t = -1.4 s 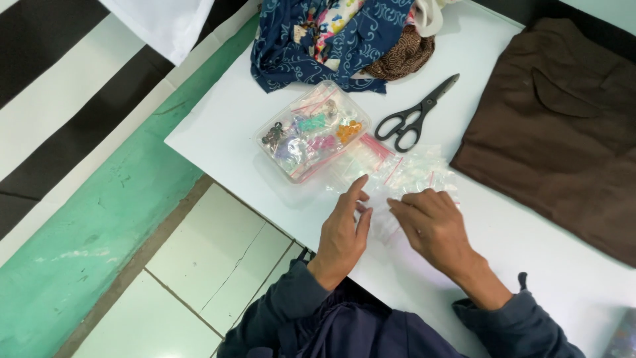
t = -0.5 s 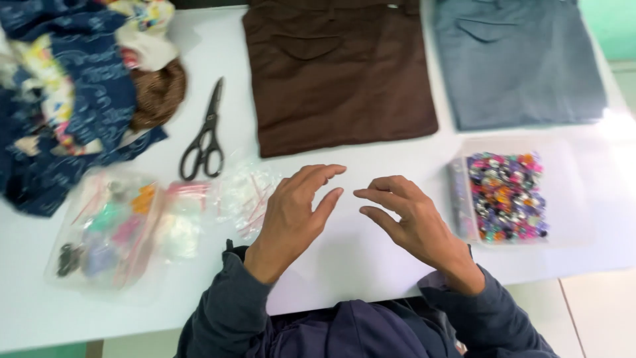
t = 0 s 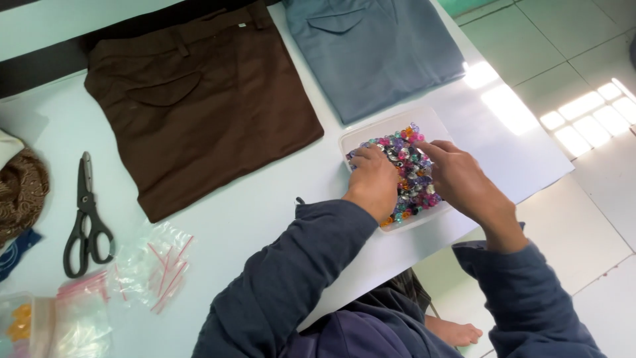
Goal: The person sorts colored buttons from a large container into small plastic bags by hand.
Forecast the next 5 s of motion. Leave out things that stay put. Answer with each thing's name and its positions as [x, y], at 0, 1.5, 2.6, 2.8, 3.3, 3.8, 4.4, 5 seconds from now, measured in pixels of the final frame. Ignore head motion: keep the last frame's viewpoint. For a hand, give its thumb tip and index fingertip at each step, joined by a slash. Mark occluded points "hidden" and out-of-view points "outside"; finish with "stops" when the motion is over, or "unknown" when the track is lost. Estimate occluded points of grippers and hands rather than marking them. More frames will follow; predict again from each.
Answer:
translucent purple button: hidden hidden hidden hidden [386, 159] [315, 206] [269, 235] hidden
left hand: [380, 177]/[375, 154] [374, 203]/[367, 166] [371, 211]/[371, 156] [368, 189]/[371, 146] [368, 163]/[378, 153] [308, 209]/[309, 205] [258, 229]/[262, 222] [372, 171]/[371, 168]
right hand: [438, 172]/[417, 143] [410, 178]/[381, 160] [400, 184]/[389, 167] [398, 178]/[390, 167] [394, 168]/[390, 158] [318, 213]/[312, 203] [283, 232]/[272, 223] [388, 161]/[383, 153]

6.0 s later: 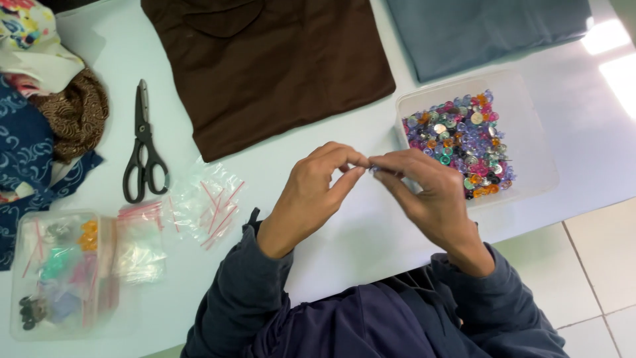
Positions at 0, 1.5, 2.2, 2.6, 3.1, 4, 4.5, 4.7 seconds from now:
translucent purple button: hidden hidden [354, 185] [336, 179] hidden hidden hidden hidden
translucent purple button: hidden hidden hidden hidden hidden [370, 157] [334, 177] hidden
left hand: [360, 171]/[367, 165] [453, 136]/[450, 130] [348, 194]/[349, 176] [329, 189]/[327, 171] [425, 149]/[428, 147] [364, 171]/[363, 153] [332, 185]/[331, 170] [395, 165]/[399, 151]
right hand: [374, 174]/[370, 160] [467, 141]/[463, 132] [360, 191]/[356, 180] [340, 183]/[335, 173] [453, 152]/[448, 141] [372, 164]/[374, 153] [344, 183]/[340, 174] [413, 161]/[408, 152]

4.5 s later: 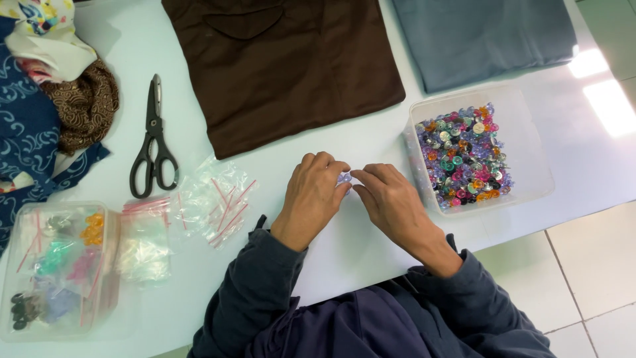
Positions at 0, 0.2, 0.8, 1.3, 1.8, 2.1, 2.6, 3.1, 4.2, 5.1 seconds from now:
translucent purple button: hidden hidden hidden [408, 162] [347, 182] hidden hidden hidden hidden hidden
left hand: [346, 186]/[344, 171] [411, 167]/[416, 153] [436, 166]/[436, 165] [400, 165]/[405, 156] [339, 188]/[341, 179] [399, 161]/[399, 156] [421, 155]/[425, 154] [410, 148]/[419, 146] [434, 160]/[440, 160] [430, 164]/[428, 163]
right hand: [357, 184]/[354, 175] [427, 163]/[424, 155] [448, 176]/[444, 168] [411, 163]/[412, 154] [354, 185]/[352, 176] [408, 176]/[404, 165] [438, 173]/[437, 169] [427, 156]/[432, 146] [453, 172]/[450, 165] [447, 163]/[443, 154]

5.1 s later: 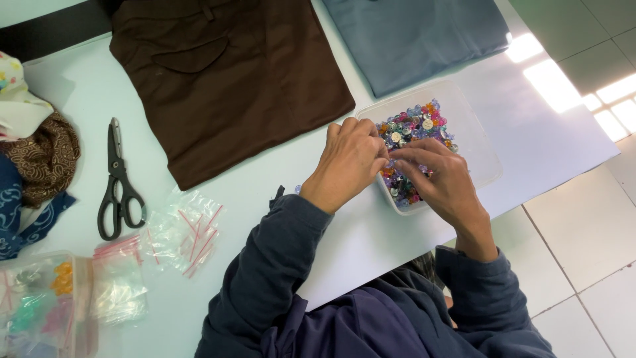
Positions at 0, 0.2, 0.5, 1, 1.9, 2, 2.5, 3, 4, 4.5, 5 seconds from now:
small clear zip bag with red seal: hidden hidden hidden hidden hidden hidden hidden hidden [182, 245] [254, 216] [289, 210]
translucent purple button: [391, 163] [357, 178] [310, 197] hidden hidden hidden hidden hidden hidden hidden hidden
translucent purple button: hidden hidden hidden hidden hidden [362, 154] [305, 196] hidden hidden hidden hidden
left hand: [382, 164]/[381, 164] [350, 180]/[348, 178] [302, 199]/[303, 195] [373, 148]/[374, 145] [377, 140]/[379, 139] [355, 159]/[356, 155] [296, 208]/[298, 194] [167, 259]/[160, 244] [169, 245]/[171, 243] [250, 221]/[251, 219] [295, 206]/[287, 210]
right hand: [395, 161]/[391, 153] [360, 183]/[359, 171] [314, 199]/[313, 192] [395, 146]/[391, 139] [390, 138]/[384, 133] [365, 158]/[360, 149] [310, 195]/[301, 189] [197, 240]/[186, 236] [201, 232]/[187, 222] [259, 205]/[251, 197] [292, 210]/[284, 211]

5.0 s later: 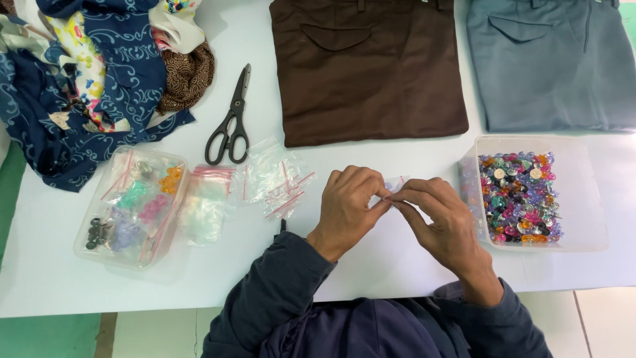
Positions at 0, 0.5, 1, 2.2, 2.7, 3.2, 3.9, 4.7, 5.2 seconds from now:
small clear zip bag with red seal: [391, 198] [381, 205] [379, 209] [375, 202] [376, 196] [370, 197] [366, 196] [367, 187] [369, 188]
left hand: [393, 198]/[386, 198] [396, 229]/[400, 184] [401, 232]/[399, 189] [390, 216]/[387, 176] [399, 211]/[390, 171] [386, 217]/[382, 177] [378, 211]/[375, 177] [388, 204]/[379, 165] [387, 202]/[383, 170]
right hand: [396, 199]/[392, 197] [398, 220]/[392, 219] [385, 233]/[378, 218] [405, 207]/[406, 199] [416, 185]/[416, 178] [405, 195]/[410, 187] [403, 190]/[401, 181] [391, 185]/[393, 179] [391, 180]/[390, 174]

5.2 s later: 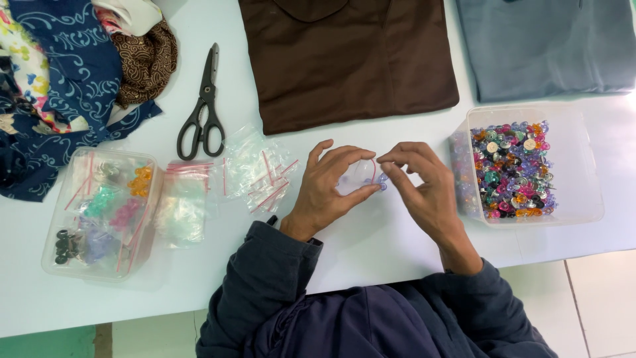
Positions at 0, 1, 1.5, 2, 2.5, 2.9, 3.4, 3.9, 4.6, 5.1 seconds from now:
small clear zip bag with red seal: [359, 175] [365, 175] [347, 165] [379, 172] [365, 166] [360, 171] [366, 173] [360, 166] [367, 173] [372, 187]
translucent purple button: hidden hidden hidden hidden [387, 189] [386, 186] [389, 173] hidden hidden hidden
left hand: [379, 188]/[373, 154] [385, 195]/[378, 155] [366, 177]/[349, 137] [401, 190]/[393, 145] [378, 183]/[371, 143] [370, 183]/[366, 149] [366, 181]/[371, 153] [367, 178]/[363, 140] [368, 184]/[374, 150] [364, 193]/[381, 145]
right hand: [382, 165]/[381, 159] [403, 171]/[400, 154] [376, 186]/[372, 174] [413, 167]/[394, 164] [401, 172]/[391, 155] [388, 192]/[390, 181] [387, 179]/[390, 163] [385, 183]/[383, 165] [383, 176]/[384, 167] [390, 176]/[387, 143]

